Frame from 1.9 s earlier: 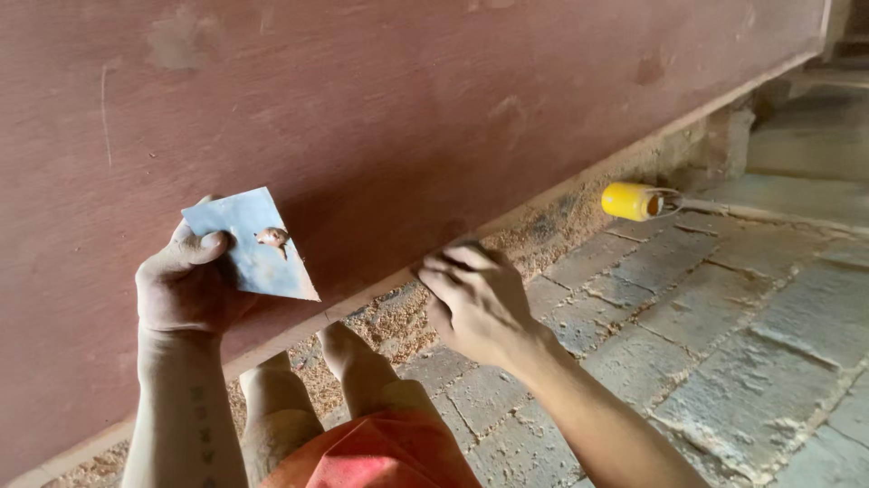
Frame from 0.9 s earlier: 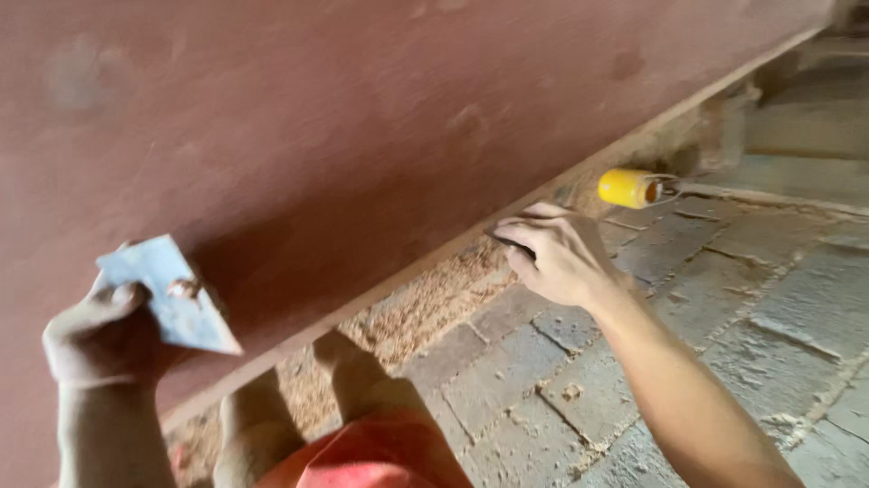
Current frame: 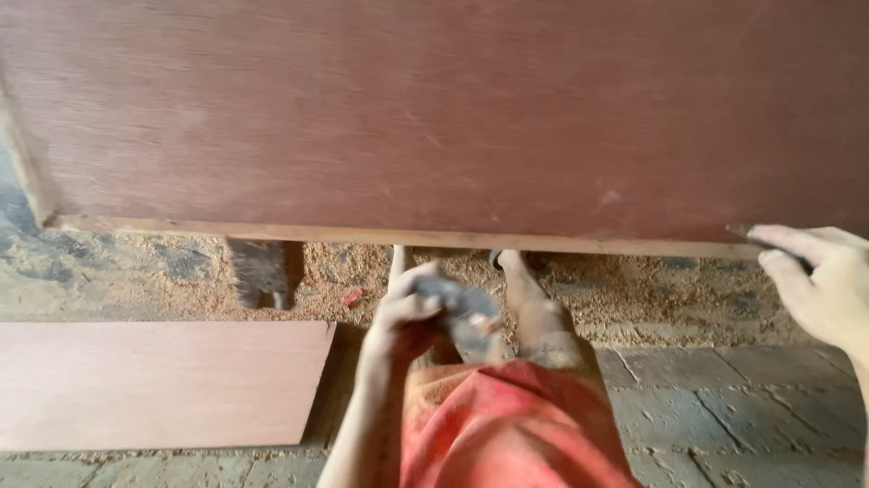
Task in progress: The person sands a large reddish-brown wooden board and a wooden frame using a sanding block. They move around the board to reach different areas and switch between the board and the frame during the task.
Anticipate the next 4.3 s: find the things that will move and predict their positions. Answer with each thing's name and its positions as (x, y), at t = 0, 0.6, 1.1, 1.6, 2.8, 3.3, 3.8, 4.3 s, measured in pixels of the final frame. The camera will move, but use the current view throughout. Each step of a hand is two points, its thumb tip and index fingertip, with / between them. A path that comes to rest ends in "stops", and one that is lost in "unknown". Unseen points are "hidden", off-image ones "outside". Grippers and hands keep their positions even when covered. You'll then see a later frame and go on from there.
flat metal scraper blade: (459, 312) (274, 326) (260, 329) (401, 276) (849, 466) outside outside outside
flat metal scraper blade: (764, 244) (593, 225) (426, 287) (439, 438) outside outside outside outside
left hand: (430, 303)/(439, 276) (243, 325)/(254, 313) (249, 325)/(244, 316) (390, 290)/(372, 253) (841, 482)/(832, 461) outside outside outside
right hand: (760, 252)/(752, 231) (591, 247)/(591, 229) (427, 267)/(421, 250) (477, 398)/(445, 375) outside outside outside outside

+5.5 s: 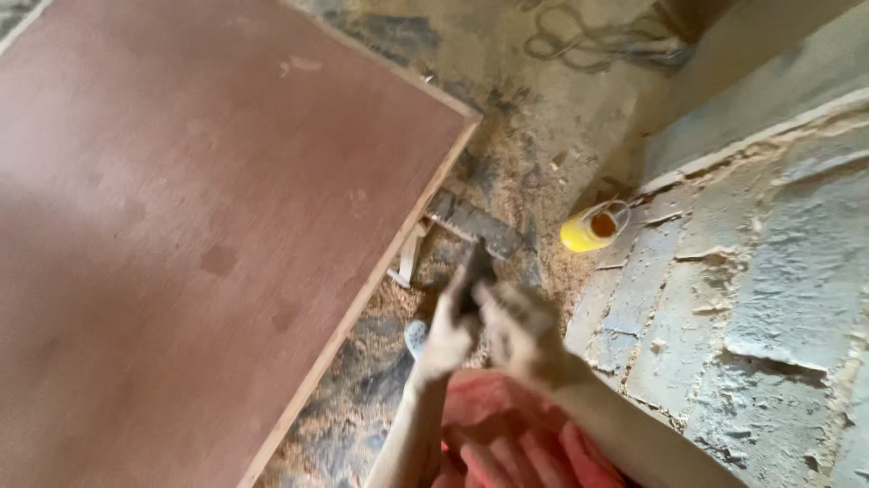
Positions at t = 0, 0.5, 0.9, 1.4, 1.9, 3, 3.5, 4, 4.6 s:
flat metal scraper blade: (474, 275) (448, 271) (568, 163) (641, 67) outside outside outside outside outside
flat metal scraper blade: (492, 309) (537, 232) (629, 147) (656, 94) outside outside outside outside outside
left hand: (483, 312)/(481, 245) (443, 272)/(433, 250) (585, 170)/(567, 136) (663, 96)/(649, 34) outside outside outside outside outside
right hand: (484, 308)/(476, 290) (535, 236)/(528, 219) (628, 152)/(617, 127) (658, 117)/(652, 96) outside outside outside outside outside

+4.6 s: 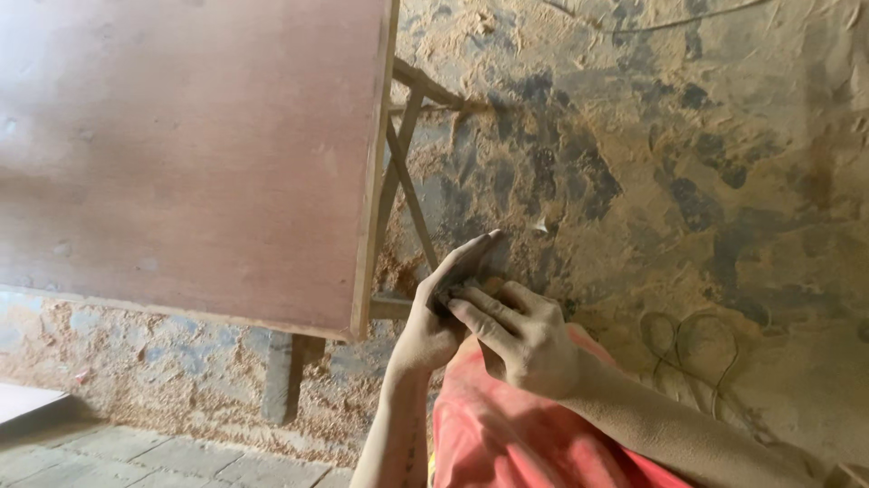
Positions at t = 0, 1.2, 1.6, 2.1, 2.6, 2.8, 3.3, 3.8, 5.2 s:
flat metal scraper blade: (455, 278) (471, 271) (427, 257) (462, 235) (460, 230) (458, 232) (447, 246) (519, 272) (531, 272)
flat metal scraper blade: (464, 301) (510, 299) (483, 284) (459, 282) (486, 244) (482, 238) (539, 213) (543, 248) (606, 320)
left hand: (489, 298)/(485, 232) (478, 295)/(488, 222) (394, 248)/(425, 186) (368, 253)/(483, 185) (462, 248)/(493, 193) (465, 260)/(483, 191) (446, 263)/(447, 210) (554, 292)/(534, 257) (536, 316)/(528, 239)
right hand: (483, 325)/(460, 297) (486, 283)/(488, 248) (495, 306)/(476, 288) (479, 313)/(462, 289) (481, 279)/(470, 245) (477, 259)/(475, 232) (541, 211)/(549, 210) (547, 220)/(552, 231) (593, 317)/(598, 278)

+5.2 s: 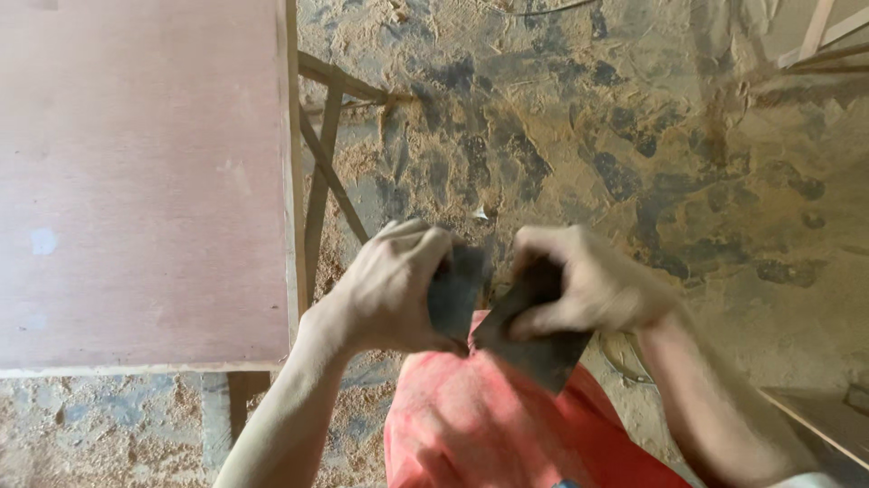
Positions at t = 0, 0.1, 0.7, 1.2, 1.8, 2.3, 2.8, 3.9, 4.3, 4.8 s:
flat metal scraper blade: (458, 294) (441, 273) (494, 292) (514, 272) (484, 290) (461, 283) (475, 264) (425, 271) (413, 233) (429, 195)
flat metal scraper blade: (538, 329) (558, 279) (479, 231) (472, 223) (468, 240) (445, 255) (435, 259) (403, 227) (383, 232) (379, 246)
left hand: (468, 338)/(449, 260) (450, 309)/(435, 245) (493, 267)/(509, 232) (484, 251)/(490, 220) (498, 263)/(488, 196) (475, 266)/(458, 198) (440, 280)/(427, 205) (442, 263)/(415, 176) (411, 261)/(407, 197) (379, 266)/(362, 230)
right hand: (525, 328)/(526, 288) (523, 266)/(529, 239) (505, 243)/(507, 234) (521, 261)/(514, 250) (499, 294)/(477, 281) (477, 297)/(456, 274) (474, 264)/(460, 226) (439, 278)/(404, 245) (406, 239)/(384, 220) (442, 196)/(424, 173)

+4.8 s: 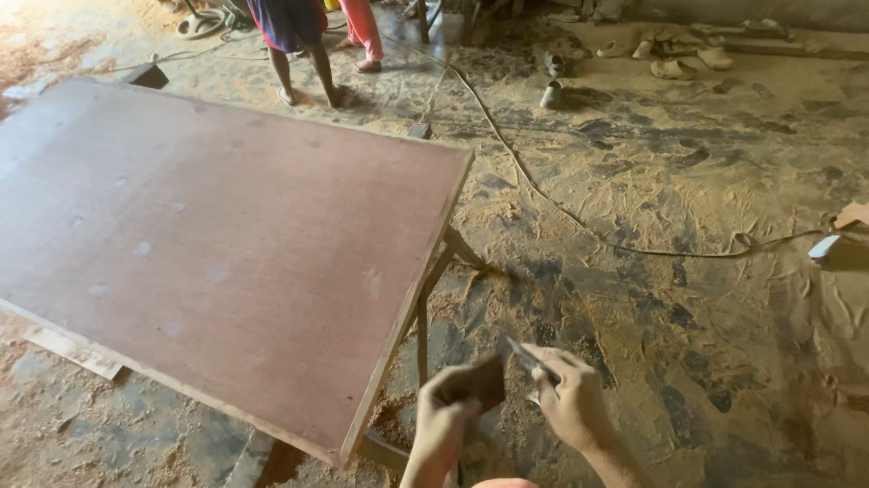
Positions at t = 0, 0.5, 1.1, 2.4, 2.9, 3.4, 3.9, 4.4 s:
flat metal scraper blade: (530, 361) (531, 397) (547, 412) (542, 483) (549, 475) (530, 460) (580, 405) (547, 439)
flat metal scraper blade: (475, 385) (434, 413) (461, 436) (503, 464) (513, 463) (500, 436) (487, 458) (519, 444)
left hand: (471, 402)/(465, 366) (411, 375)/(448, 368) (411, 416)/(498, 393) outside/(519, 415) outside/(523, 410) (500, 461)/(513, 402) (493, 454)/(493, 423) (562, 475)/(541, 443)
right hand: (540, 365)/(530, 342) (538, 402)/(533, 378) (553, 419)/(547, 396) (542, 475)/(533, 439) (552, 463)/(543, 432) (534, 454)/(519, 425) (579, 401)/(593, 390) (555, 426)/(542, 423)

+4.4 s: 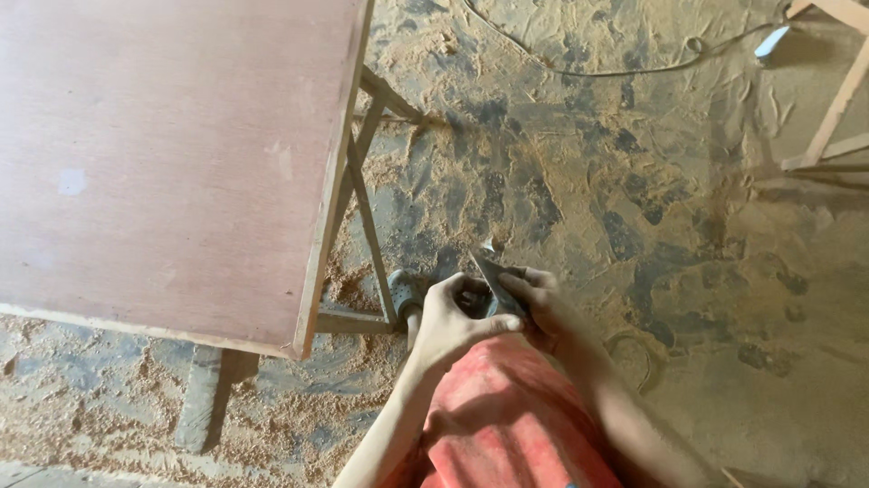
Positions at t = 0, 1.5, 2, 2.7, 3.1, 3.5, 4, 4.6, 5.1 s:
flat metal scraper blade: (500, 287) (584, 313) (555, 363) (551, 277) (535, 291) (524, 308) (485, 257) (422, 220) (386, 246)
flat metal scraper blade: (471, 301) (495, 331) (492, 313) (463, 323) (472, 334) (492, 295) (466, 265) (469, 269) (491, 281)
left hand: (515, 322)/(494, 295) (496, 382)/(504, 291) (491, 362)/(495, 268) (485, 291)/(496, 279) (506, 306)/(510, 299) (497, 324)/(514, 308) (459, 282)/(460, 268) (416, 265)/(420, 253) (371, 264)/(370, 253)
right hand: (507, 274)/(494, 274) (581, 314)/(584, 282) (557, 368)/(546, 324) (585, 265)/(578, 264) (564, 260)/(556, 275) (518, 300)/(522, 271) (523, 238)/(518, 243) (471, 263)/(458, 257) (506, 288)/(499, 267)

